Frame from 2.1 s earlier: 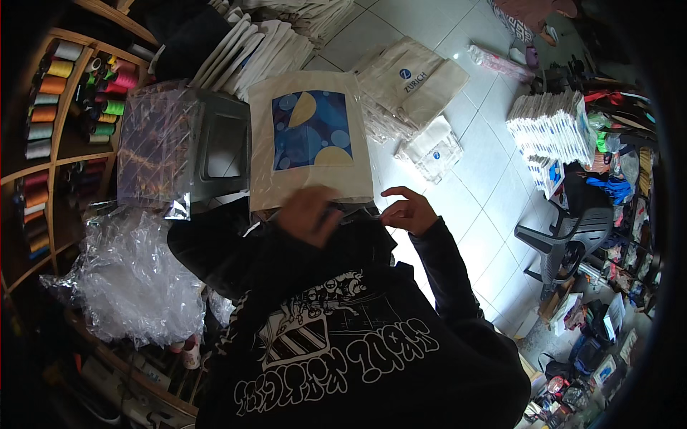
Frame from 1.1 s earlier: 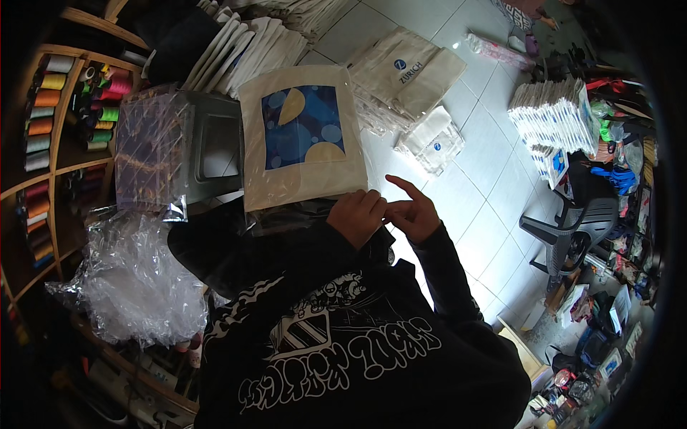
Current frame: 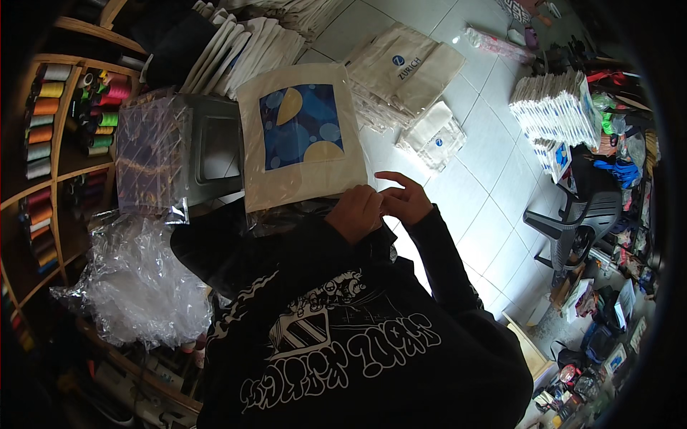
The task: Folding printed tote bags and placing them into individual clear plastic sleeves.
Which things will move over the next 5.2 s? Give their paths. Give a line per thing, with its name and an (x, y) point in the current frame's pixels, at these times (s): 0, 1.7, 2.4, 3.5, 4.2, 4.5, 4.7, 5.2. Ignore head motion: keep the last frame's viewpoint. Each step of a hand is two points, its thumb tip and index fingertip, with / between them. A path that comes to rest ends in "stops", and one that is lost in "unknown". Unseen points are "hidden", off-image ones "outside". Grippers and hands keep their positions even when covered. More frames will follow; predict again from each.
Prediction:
left hand: (374, 209)/(377, 203) (188, 356)/(179, 356) (255, 225)/(246, 211) (263, 226)/(260, 222) (254, 225)/(251, 222) (247, 221)/(246, 222) (242, 217)/(244, 218) (257, 214)/(261, 215)
right hand: (384, 201)/(378, 177) (394, 190)/(396, 168) (398, 188)/(397, 171) (392, 187)/(393, 180) (393, 183)/(394, 182) (392, 180)/(393, 183) (391, 175)/(391, 181) (382, 179)/(387, 190)

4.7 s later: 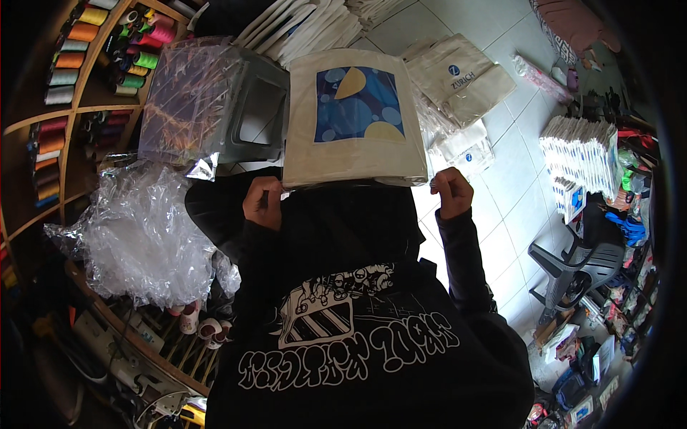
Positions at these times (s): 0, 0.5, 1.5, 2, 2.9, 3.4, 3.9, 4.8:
printed Zurich tote bag in clear sleeve: (354, 118) (354, 121) (354, 122) (353, 123) (344, 132) (340, 115) (331, 111) (315, 104)
left hand: (279, 185)/(279, 186) (290, 186)/(293, 188) (283, 182)/(289, 180) (286, 183)/(291, 179) (294, 189)/(280, 171) (326, 183)/(320, 155) (441, 248)/(442, 180) (249, 137)/(242, 118)
right hand: (437, 177)/(435, 182) (424, 179)/(426, 190) (423, 176)/(411, 177) (425, 171)/(412, 171) (403, 175)/(423, 151) (347, 142)/(355, 101) unknown

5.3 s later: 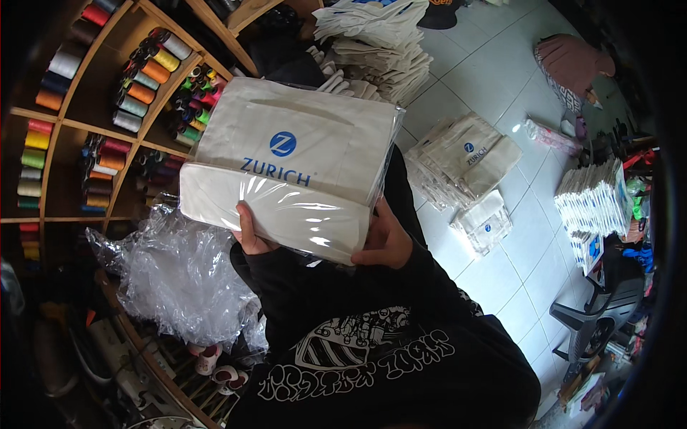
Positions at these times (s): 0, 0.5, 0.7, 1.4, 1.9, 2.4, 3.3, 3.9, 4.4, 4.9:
printed Zurich tote bag in clear sleeve: (290, 167) (299, 169) (293, 168) (283, 165) (327, 168) (349, 171) (521, 203) (472, 261) (494, 276) (477, 279)
left hand: (242, 207)/(244, 187) (236, 209)/(240, 189) (233, 210)/(239, 186) (221, 211)/(237, 185) (247, 221)/(255, 195) (285, 209)/(302, 183) (405, 222)/(408, 185) (486, 264)/(481, 254) (502, 259)/(501, 254) (462, 254)/(453, 234)
right hand: (358, 256)/(360, 184) (360, 244)/(369, 184) (360, 251)/(370, 184) (380, 248)/(367, 191) (413, 196)/(410, 170) (451, 208)/(441, 184) (539, 248)/(535, 233) (482, 289)/(471, 275) (509, 333)/(496, 306) (492, 311)/(490, 302)

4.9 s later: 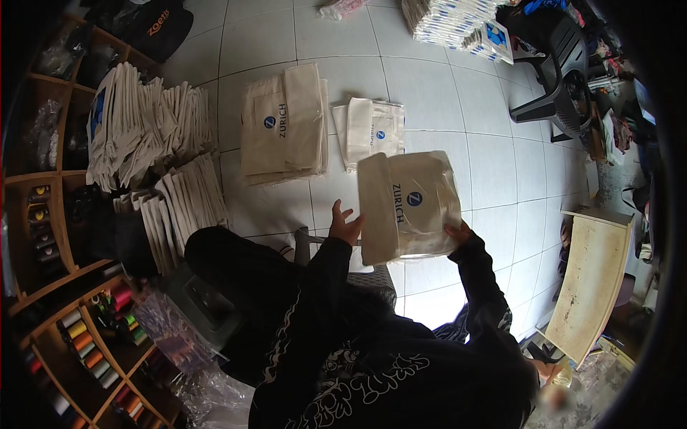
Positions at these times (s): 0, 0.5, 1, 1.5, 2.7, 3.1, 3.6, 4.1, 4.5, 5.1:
printed Zurich tote bag in clear sleeve: (408, 207) (399, 144) (363, 129) stops
left hand: (364, 214)/(342, 201) (352, 229)/(336, 216) (351, 230)/(337, 219) (350, 231)/(336, 219) (225, 308)/(201, 304) (203, 337)/(189, 344) (192, 323)/(178, 326) (192, 325)/(179, 323) (204, 310)/(181, 311) (195, 316)/(192, 315)
right hand: (447, 226)/(441, 212) (417, 154)/(415, 144) (392, 172)/(390, 171) (354, 218)/(362, 221) (310, 213)/(309, 214) (245, 277)/(215, 245) (233, 268)/(197, 232) (234, 261)/(202, 228) (236, 253)/(207, 220) (233, 261)/(202, 230)

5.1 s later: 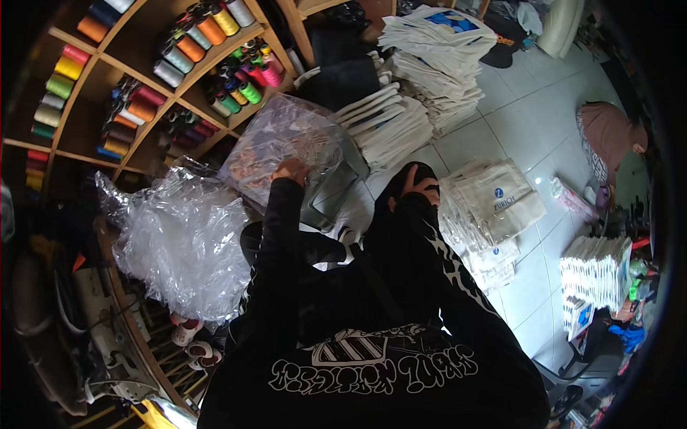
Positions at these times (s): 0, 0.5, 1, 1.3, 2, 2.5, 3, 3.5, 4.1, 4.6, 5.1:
clear plastic sleeve: (281, 150) (280, 148) (287, 147) (284, 151) (290, 155) (280, 163) (284, 159) (280, 159) (275, 159) (273, 160) (269, 173)
left hand: (301, 173)/(299, 168) (303, 159)/(303, 156) (327, 170)/(320, 157) (321, 187)/(313, 174) (308, 183)/(306, 181) (275, 173)/(273, 172) (304, 182)/(305, 174) (325, 206)/(325, 200) (340, 225)/(332, 217) (289, 229)/(278, 221) (295, 248)/(294, 242)

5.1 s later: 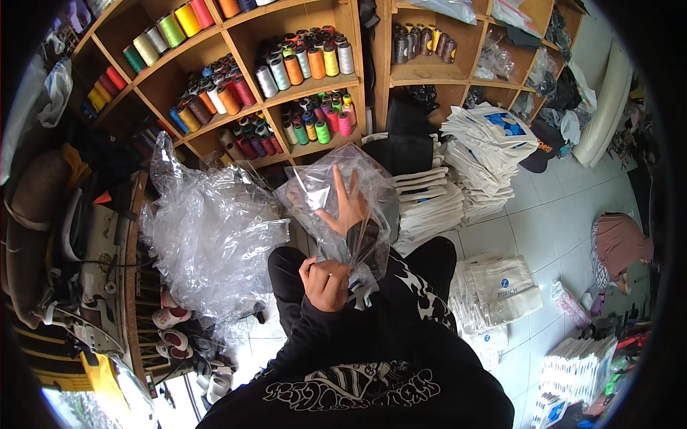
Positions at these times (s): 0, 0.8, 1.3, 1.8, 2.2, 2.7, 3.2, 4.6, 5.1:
clear plastic sleeve: (343, 206) (344, 208) (345, 209) (344, 209) (333, 199) (331, 206) (340, 206) (374, 203) (347, 202)
left hand: (341, 274)/(345, 268) (342, 290)/(344, 286) (342, 296)/(347, 289) (337, 288)/(342, 285) (319, 269)/(323, 263) (324, 279)/(313, 273) (355, 265)/(339, 259) (360, 268)/(335, 254) (321, 264)/(317, 259)
right hand: (322, 214)/(337, 170) (321, 212)/(352, 166) (326, 210)/(359, 167) (330, 207)/(357, 169) (305, 215)/(316, 182) (308, 201)/(347, 165) (361, 162)/(337, 167) (387, 158)/(390, 136) (314, 200)/(329, 159)

